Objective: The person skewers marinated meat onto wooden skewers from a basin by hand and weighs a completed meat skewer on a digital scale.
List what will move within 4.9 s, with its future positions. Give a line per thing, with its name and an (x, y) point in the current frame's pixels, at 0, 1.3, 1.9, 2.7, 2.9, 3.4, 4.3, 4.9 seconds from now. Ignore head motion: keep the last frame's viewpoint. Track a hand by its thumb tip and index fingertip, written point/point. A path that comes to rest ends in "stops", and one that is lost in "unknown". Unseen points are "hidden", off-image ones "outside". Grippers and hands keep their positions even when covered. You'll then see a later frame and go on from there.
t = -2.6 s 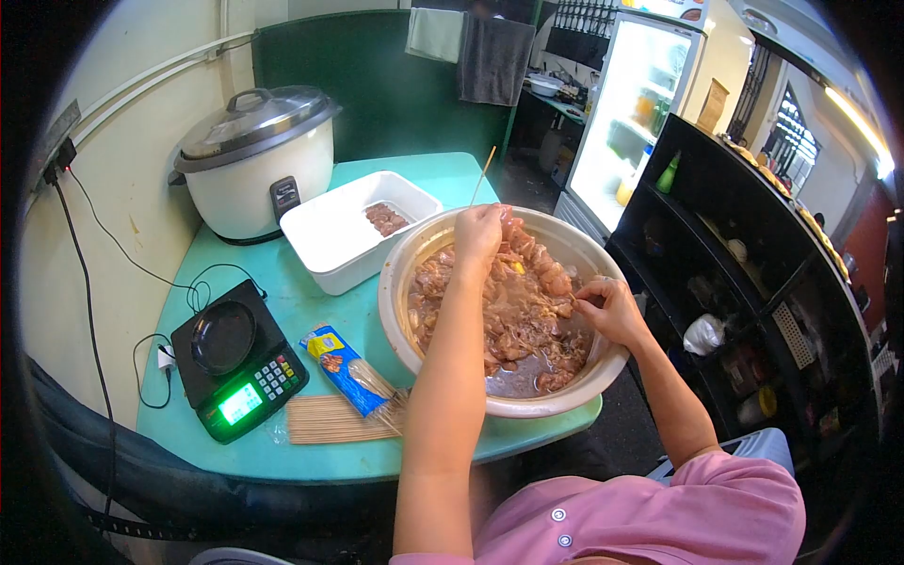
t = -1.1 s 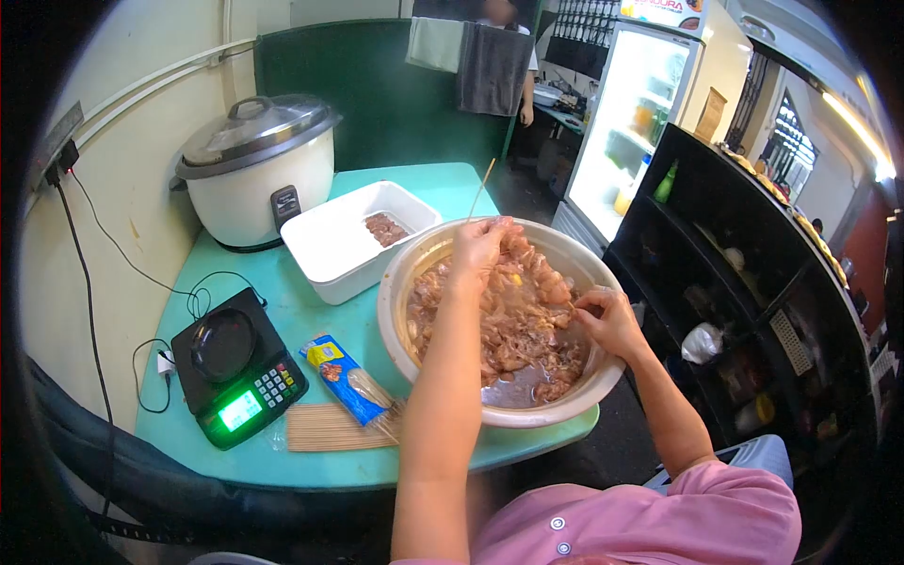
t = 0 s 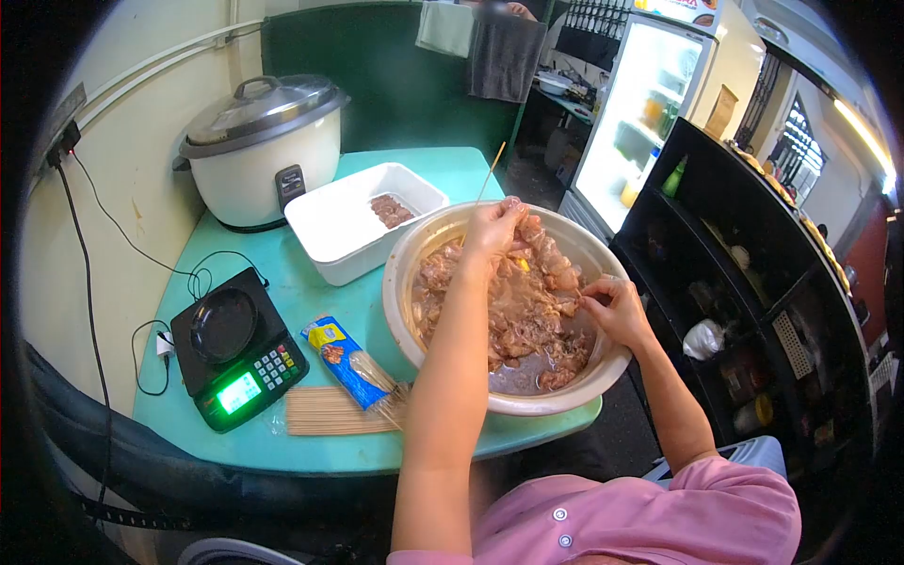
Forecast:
left hand: (524, 201)/(528, 205) (519, 192)/(526, 203) (515, 188)/(529, 198) (505, 189)/(519, 201) (506, 188)/(519, 200) (513, 194)/(521, 199) (509, 193)/(518, 202) (503, 202)/(500, 194)

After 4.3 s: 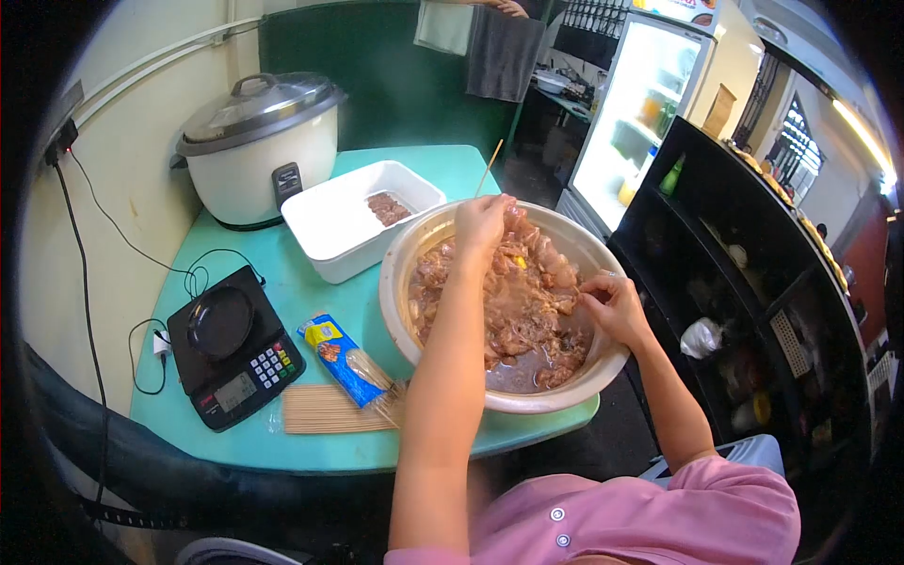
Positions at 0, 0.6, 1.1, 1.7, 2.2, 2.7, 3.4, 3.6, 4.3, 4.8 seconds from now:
left hand: (506, 190)/(516, 199) (500, 199)/(497, 191) (503, 198)/(504, 195) (501, 195)/(498, 195) (502, 197)/(502, 194) (504, 194)/(500, 190) (511, 202)/(499, 187) (511, 202)/(501, 186) (519, 205)/(504, 187) (527, 207)/(510, 196)

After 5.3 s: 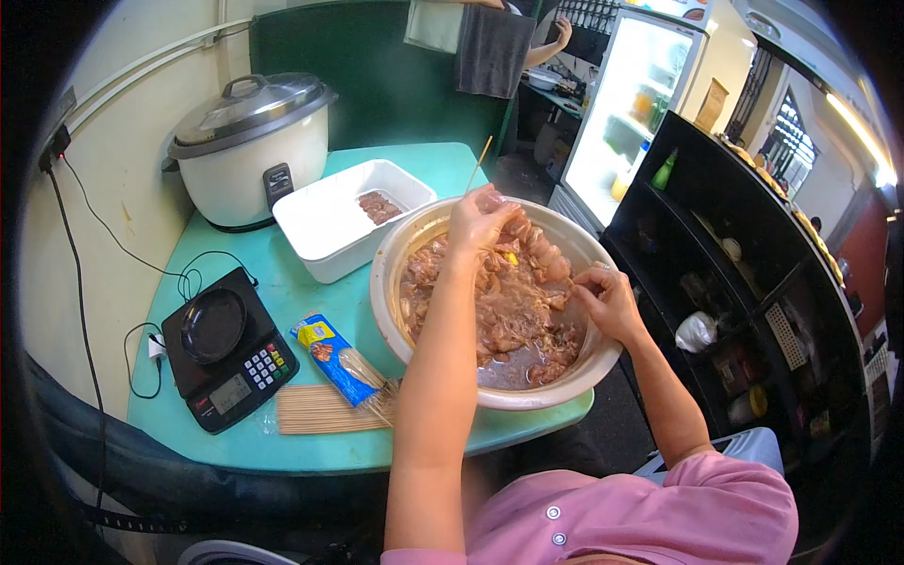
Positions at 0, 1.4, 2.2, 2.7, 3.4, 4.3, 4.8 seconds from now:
left hand: (512, 200)/(494, 185) (514, 195)/(515, 198) stops

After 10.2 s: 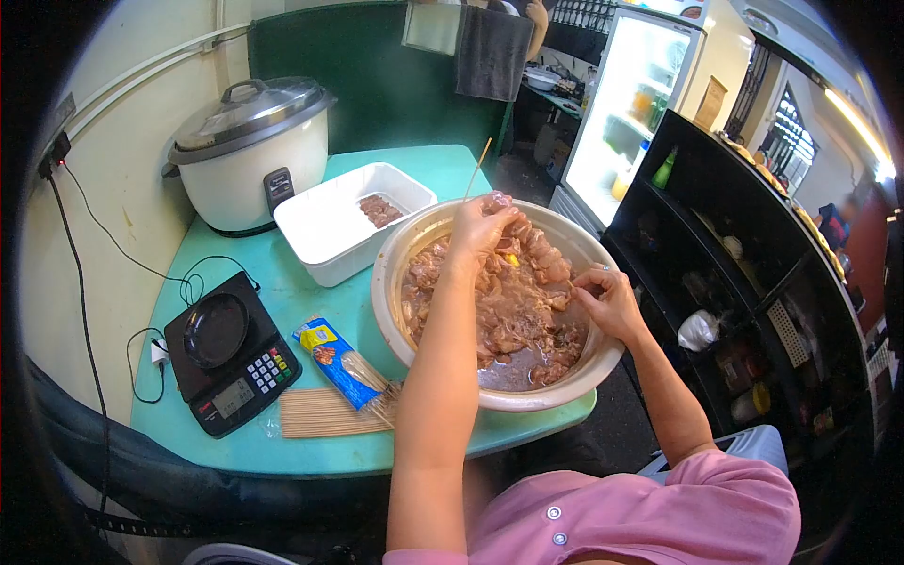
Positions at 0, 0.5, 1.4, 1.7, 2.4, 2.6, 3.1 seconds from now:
left hand: (515, 204)/(513, 199) (514, 203)/(512, 199) (511, 190)/(515, 196) (511, 194)/(514, 199) (500, 181)/(510, 193) (498, 181)/(507, 193) (492, 182)/(505, 191)

